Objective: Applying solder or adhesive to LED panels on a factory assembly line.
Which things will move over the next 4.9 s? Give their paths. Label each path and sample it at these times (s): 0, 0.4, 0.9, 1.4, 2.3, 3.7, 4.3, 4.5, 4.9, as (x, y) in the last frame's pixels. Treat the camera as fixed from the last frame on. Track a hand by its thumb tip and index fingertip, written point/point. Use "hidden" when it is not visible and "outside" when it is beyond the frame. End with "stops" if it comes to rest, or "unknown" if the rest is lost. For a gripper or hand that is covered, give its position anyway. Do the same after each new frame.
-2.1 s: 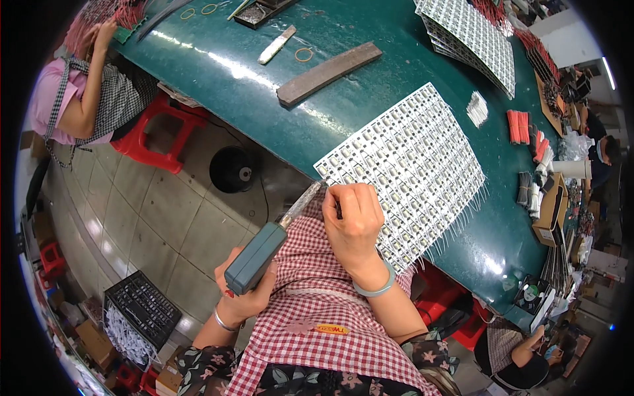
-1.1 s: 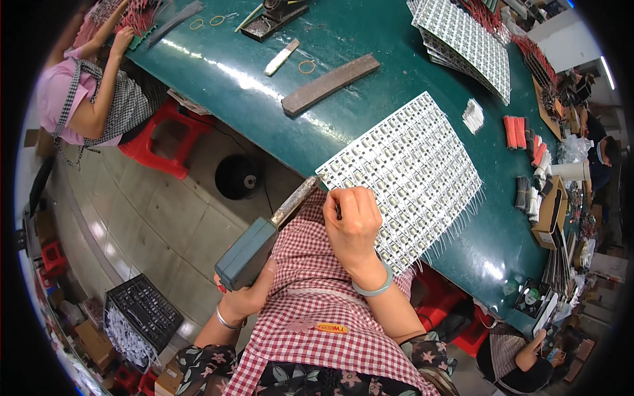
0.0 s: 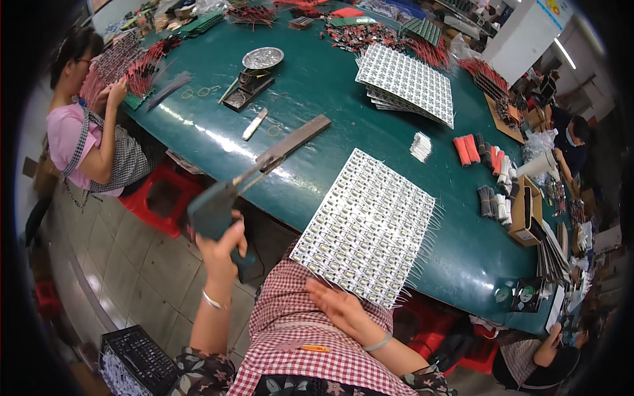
teal soldering gun: (216, 208) (235, 137) (238, 138) (240, 134) stops
white LED panel: (367, 228) (369, 227) (444, 210) (475, 161) (493, 166) hidden hidden hidden hidden
white LED panel: (408, 81) (408, 81) (408, 81) (408, 81) (410, 75) (411, 69) (404, 77) (405, 71) (394, 55)
left hand: (239, 223)/(236, 212) (238, 146)/(241, 155) (233, 152)/(217, 153) (349, 70)/(335, 73) (373, 68)/(374, 67) (356, 63)/(359, 63) (360, 73)/(359, 65) (367, 65)/(365, 56) (288, 50)/(287, 39)
right hand: (324, 297)/(317, 280) (358, 280)/(362, 263) (474, 271)/(481, 262) (523, 201)/(513, 188) (526, 200)/(518, 188) (451, 89)/(448, 91) (438, 99)/(442, 92) (444, 98)/(448, 90) (428, 139)/(430, 133)

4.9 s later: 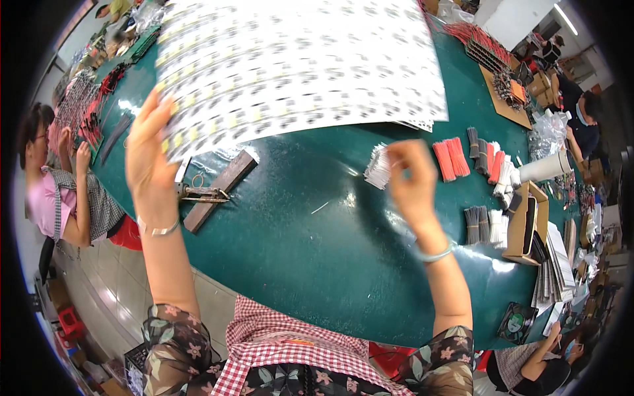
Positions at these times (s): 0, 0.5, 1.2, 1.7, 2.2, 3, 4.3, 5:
teal soldering gun: (184, 192) (184, 192) (184, 192) (184, 192) (184, 192) (184, 192) (136, 215) (97, 228)
white LED panel: (297, 64) (235, 271) (286, 255) (279, 231) stops
single short white wire: (320, 208) (320, 208) (383, 182) hidden hidden hidden hidden hidden
left hand: (164, 107)/(171, 82) (177, 330)/(172, 302) (260, 312)/(264, 292) (266, 284)/(271, 264) (242, 306)/(236, 296) (203, 225)/(191, 210) (161, 236)/(153, 225) (112, 253)/(117, 216)
right hand: (387, 161)/(389, 153) (336, 202)/(338, 199) (387, 175)/(391, 175) (327, 241)/(329, 240) (322, 228)/(322, 223) (317, 235)/(316, 223) (376, 184)/(378, 177) (379, 215)/(376, 210)

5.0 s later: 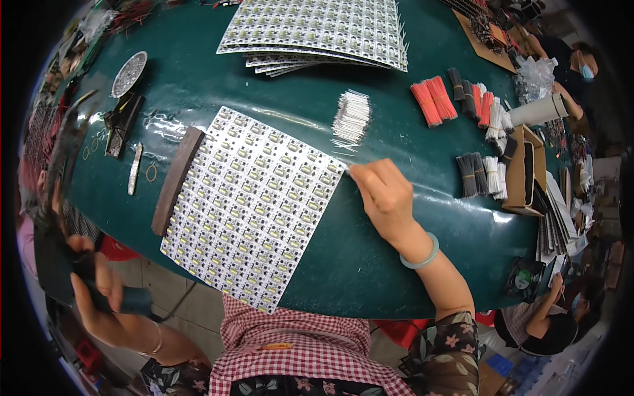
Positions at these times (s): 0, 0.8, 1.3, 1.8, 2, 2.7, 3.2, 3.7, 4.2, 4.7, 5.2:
teal soldering gun: (57, 252) (168, 243) (271, 228) (283, 224) (285, 224) (268, 232) (284, 226) (250, 217) (253, 224) (268, 232) (279, 229)
small bunch of white wires: (348, 170) (342, 178) (345, 180) (346, 179) (344, 179) (345, 178) (344, 178) (344, 179) (347, 184) (343, 183) (342, 182)
right hand: (360, 174)/(356, 168) (357, 187)/(353, 178) (360, 191)/(354, 181) (356, 181)/(356, 177) (356, 182)/(355, 177) (359, 183)/(356, 177) (359, 183)/(356, 177) (359, 182)/(355, 177) (359, 198)/(358, 186) (355, 196)/(352, 185) (354, 197)/(351, 184)

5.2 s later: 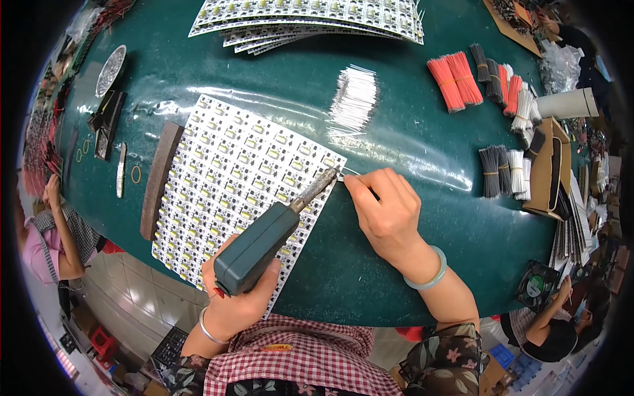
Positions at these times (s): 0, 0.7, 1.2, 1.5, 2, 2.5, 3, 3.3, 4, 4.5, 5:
teal soldering gun: (261, 244) (263, 244) (246, 254) (242, 251) (243, 259) (258, 258) (262, 258) (247, 263) (254, 263) (252, 265) (247, 267)
small bunch of white wires: (341, 177) (341, 177) (341, 178) (344, 178) (341, 185) (338, 185) (337, 185) (338, 185) (334, 189) stops
left hand: (275, 266)/(268, 248) (275, 265)/(271, 249) (266, 275)/(257, 256) (265, 275)/(255, 256) (264, 278)/(254, 260) (272, 277)/(267, 262) (273, 278)/(266, 264) (266, 283)/(259, 264) (270, 280)/(263, 265) (268, 282)/(263, 268) (266, 284)/(260, 265)

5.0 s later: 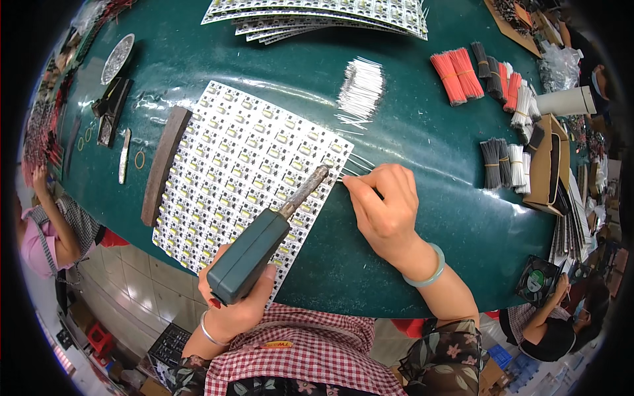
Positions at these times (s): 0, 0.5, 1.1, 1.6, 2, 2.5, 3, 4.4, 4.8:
teal soldering gun: (252, 252) (255, 257) (247, 263) (247, 262) (253, 262) (258, 262) (257, 263) (251, 272) (256, 271)
small bunch of white wires: (341, 178) (338, 184) (337, 184) (337, 185) (336, 188) (335, 188) (337, 188) (332, 196) (331, 196)
left hand: (271, 270)/(265, 250) (270, 274)/(265, 257) (266, 279)/(260, 263) (265, 280)/(260, 261) (267, 280)/(261, 262) (271, 278)/(266, 264) (270, 279)/(264, 265) (265, 288)/(260, 273) (267, 288)/(261, 273)
right hand: (355, 190)/(352, 181) (355, 195)/(350, 186) (355, 194)/(348, 186) (351, 195)/(349, 188) (351, 200)/(345, 194) (349, 198)/(347, 193) (348, 194)/(348, 192) (344, 199)/(343, 201) (342, 200)/(342, 201)

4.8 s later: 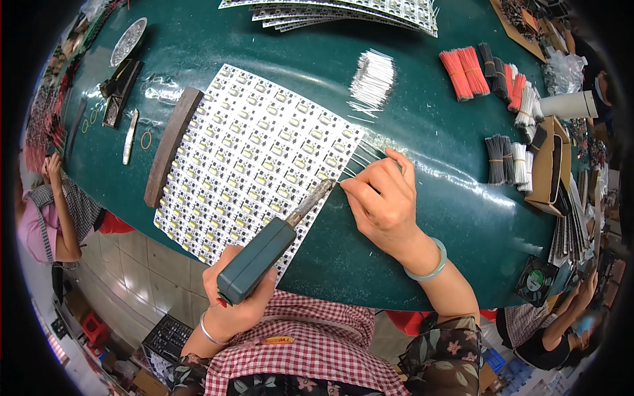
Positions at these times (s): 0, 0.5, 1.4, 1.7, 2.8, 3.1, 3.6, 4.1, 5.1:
teal soldering gun: (260, 256) (255, 257) (242, 259) (240, 255) (242, 254) (249, 257) (258, 255) (250, 261) (248, 266)
small bunch of white wires: hidden hidden hidden hidden (342, 187) (340, 188) (340, 188) (340, 188) (334, 198)
left hand: (270, 274)/(265, 258) (270, 275)/(265, 260) (263, 276)/(255, 258) (260, 273)/(252, 253) (260, 274)/(252, 256) (264, 276)/(258, 258) (269, 272)/(265, 258) (267, 278)/(262, 262) (262, 283)/(255, 264)
right hand: (350, 187)/(350, 187) (350, 186)/(350, 185) (350, 187)/(350, 186) (374, 126)/(373, 118) (355, 196)/(353, 189) (353, 200)/(350, 194) (351, 201)/(350, 196) (351, 202)/(351, 196) (344, 206)/(347, 203)

